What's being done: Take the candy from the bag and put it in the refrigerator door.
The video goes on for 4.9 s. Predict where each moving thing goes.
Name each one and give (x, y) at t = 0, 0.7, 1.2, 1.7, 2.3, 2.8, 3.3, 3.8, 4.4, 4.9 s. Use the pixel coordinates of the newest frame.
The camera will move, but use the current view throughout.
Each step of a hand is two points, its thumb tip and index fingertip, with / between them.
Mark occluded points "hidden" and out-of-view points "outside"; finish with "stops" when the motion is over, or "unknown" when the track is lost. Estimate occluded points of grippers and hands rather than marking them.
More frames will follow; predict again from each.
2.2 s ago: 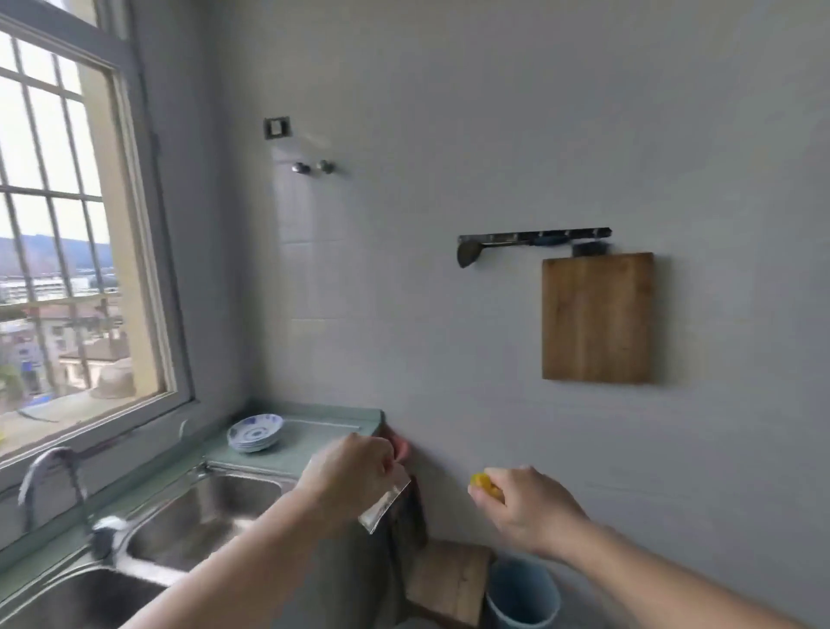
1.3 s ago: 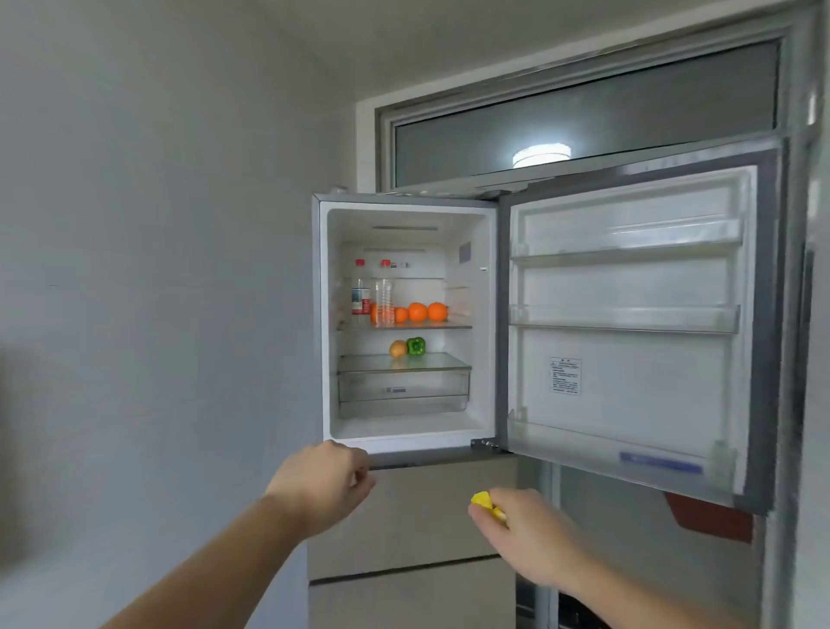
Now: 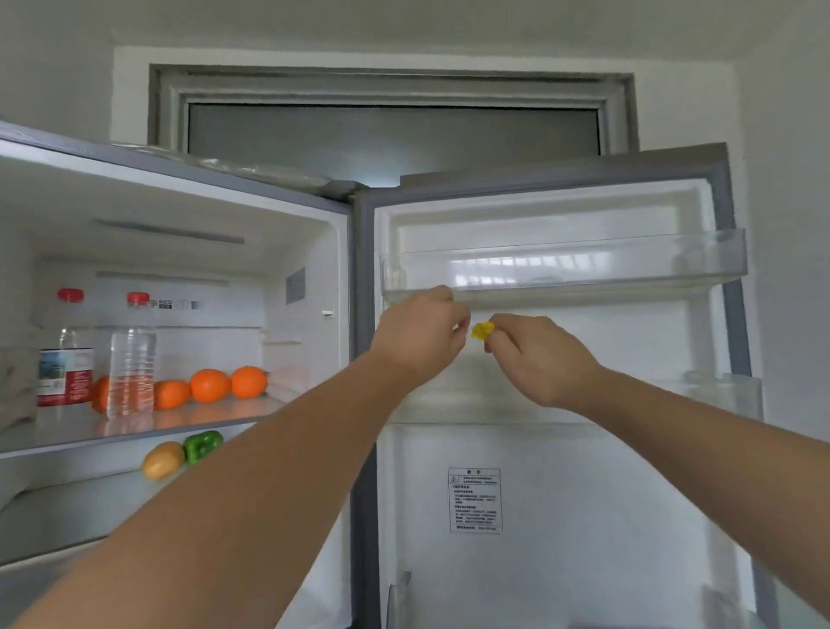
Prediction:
yellow wrapped candy: (484, 332) (463, 393) (466, 407) (466, 407) (466, 407) hidden hidden hidden hidden hidden
clear-wrapped candy packet: (404, 539) (417, 396) hidden hidden hidden hidden hidden hidden hidden hidden
left hand: (464, 318)/(463, 321) (435, 372)/(419, 392) (439, 352)/(436, 366) (536, 486)/(549, 433) unknown
right hand: (487, 323)/(498, 352) (444, 395)/(435, 394) (449, 363)/(461, 374) (590, 462)/(593, 411) unknown

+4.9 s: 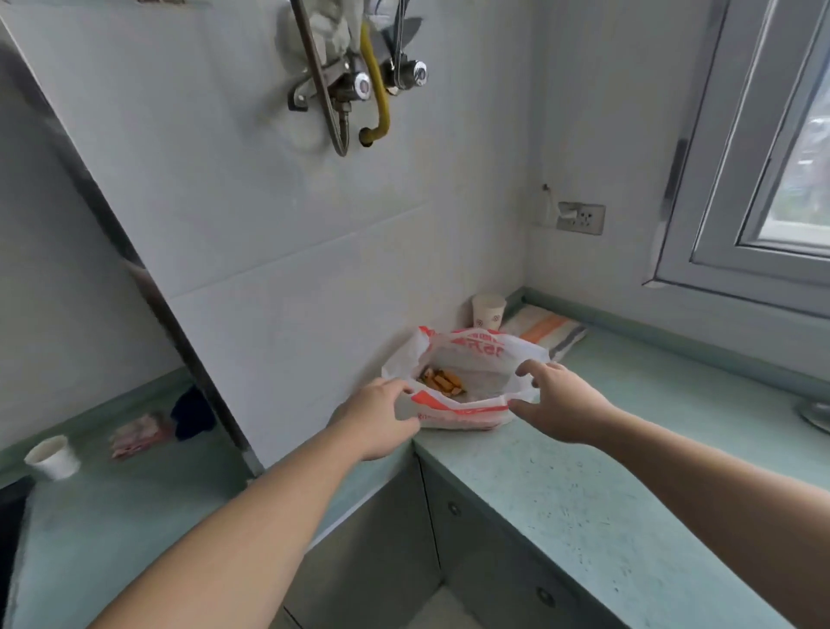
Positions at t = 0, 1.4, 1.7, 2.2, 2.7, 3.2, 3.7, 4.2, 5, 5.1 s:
gold wrapped candy: hidden (462, 376) (474, 342) (501, 270) (655, 295) outside hidden hidden hidden hidden
light blue wrapped candy: hidden (488, 391) (497, 346) (566, 268) outside hidden hidden hidden hidden hidden
left hand: (420, 416)/(419, 384) (456, 370)/(457, 371) (467, 338)/(474, 335) (513, 266)/(507, 272) (662, 289)/(640, 300) outside unknown
right hand: (507, 399)/(515, 369) (486, 382)/(486, 390) (490, 341)/(497, 356) (558, 257)/(574, 275) (816, 304)/(817, 342) unknown

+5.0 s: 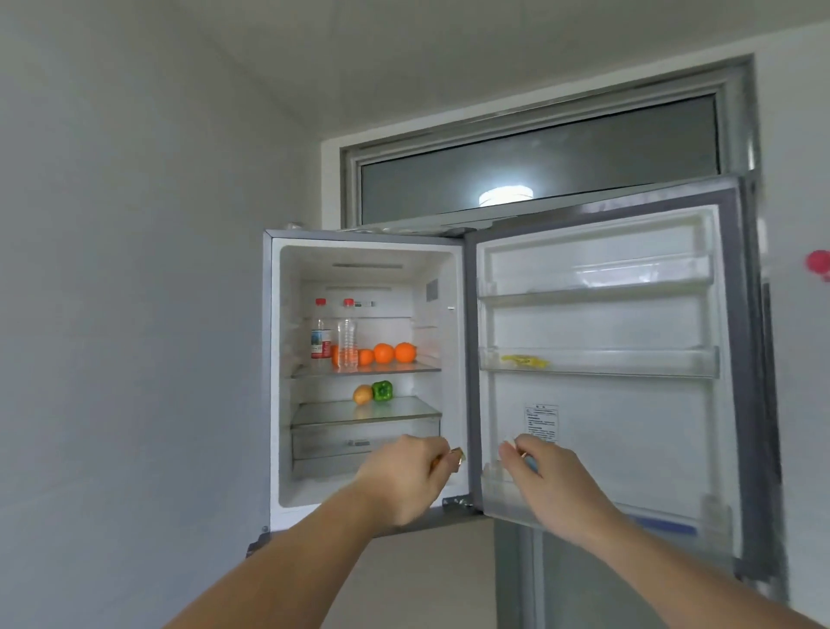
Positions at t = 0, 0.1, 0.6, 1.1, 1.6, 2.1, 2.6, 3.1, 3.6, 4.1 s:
gold wrapped candy: (455, 458) (481, 443) (511, 379) (562, 333) (556, 356) (556, 362) (556, 362) (556, 362) hidden hidden
light blue wrapped candy: (525, 458) (548, 444) (565, 403) (594, 325) (590, 355) (586, 365) (586, 365) (586, 365) hidden hidden
left hand: (456, 446)/(444, 471) (479, 435)/(468, 458) (515, 380)/(522, 383) (567, 339)/(577, 334) (561, 362)/(574, 360) (571, 346)/(575, 352) (563, 346)/(574, 344) (665, 471)/(687, 451) unknown
right hand: (503, 442)/(522, 479) (534, 439)/(543, 467) (572, 408)/(567, 408) (602, 326)/(596, 330) (581, 351)/(583, 352) (578, 351)/(590, 358) (600, 353)/(607, 338) (751, 485)/(770, 450) unknown

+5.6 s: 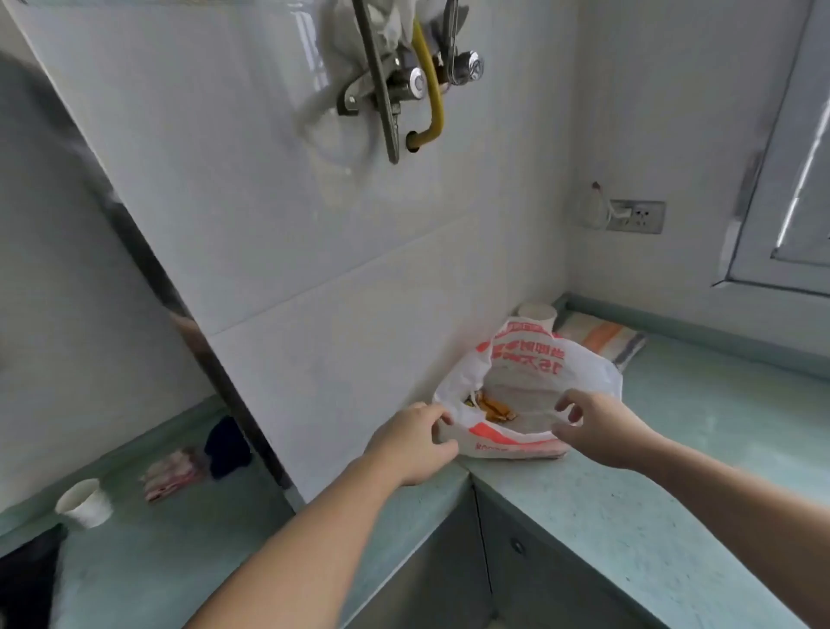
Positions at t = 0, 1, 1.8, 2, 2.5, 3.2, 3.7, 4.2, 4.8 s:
gold wrapped candy: hidden (485, 410) (506, 409) (513, 412) (517, 388) (540, 357) (534, 345) (649, 322) hidden
gold wrapped candy: hidden (495, 400) (516, 402) (540, 406) (548, 380) (571, 358) (596, 328) (798, 343) hidden
left hand: (457, 442)/(456, 418) (477, 418)/(479, 394) (498, 405)/(503, 400) (503, 409)/(501, 403) (531, 388)/(530, 388) (541, 358)/(547, 352) (551, 339)/(547, 347) (686, 327)/(647, 336) unknown
right hand: (550, 422)/(550, 407) (506, 402)/(509, 400) (508, 413)/(506, 401) (540, 407)/(530, 400) (526, 383)/(539, 391) (549, 349)/(554, 362) (595, 327)/(597, 344) (773, 324)/(824, 371) unknown

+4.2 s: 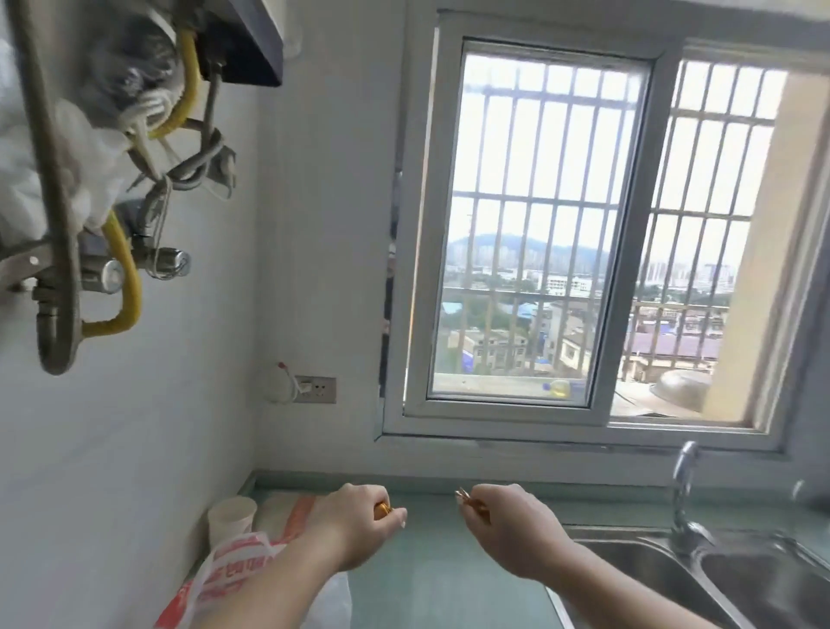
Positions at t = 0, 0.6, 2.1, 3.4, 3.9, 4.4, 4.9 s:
gold wrapped candy: (381, 510) outside hidden hidden hidden hidden hidden
left hand: (409, 507)/(380, 522) outside unknown

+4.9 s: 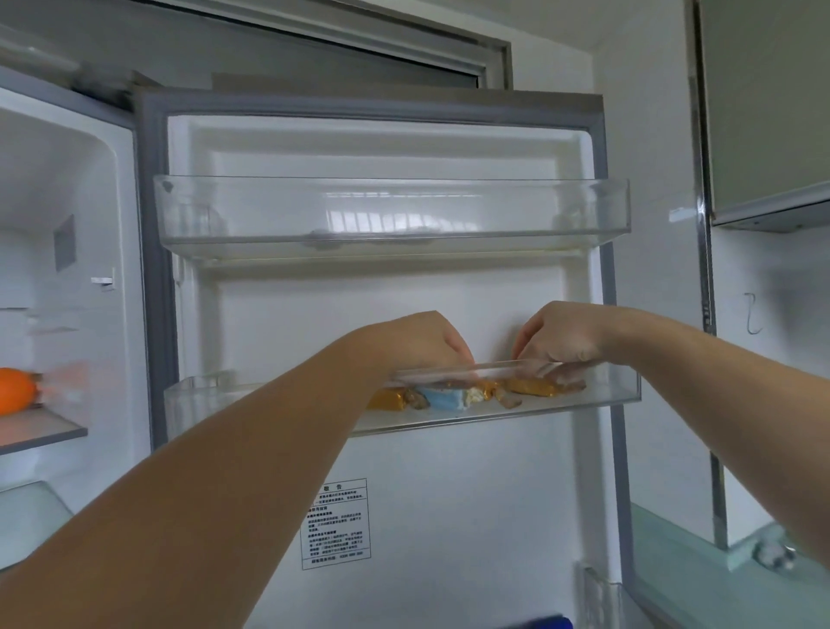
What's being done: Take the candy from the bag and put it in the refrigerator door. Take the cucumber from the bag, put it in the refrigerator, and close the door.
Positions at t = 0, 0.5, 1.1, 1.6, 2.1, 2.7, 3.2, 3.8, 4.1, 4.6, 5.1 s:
left hand: (482, 372)/(480, 384) (501, 329)/(507, 343) (624, 572)/(646, 515) unknown
right hand: (530, 368)/(520, 378) (531, 315)/(534, 331) (695, 566)/(691, 514) unknown

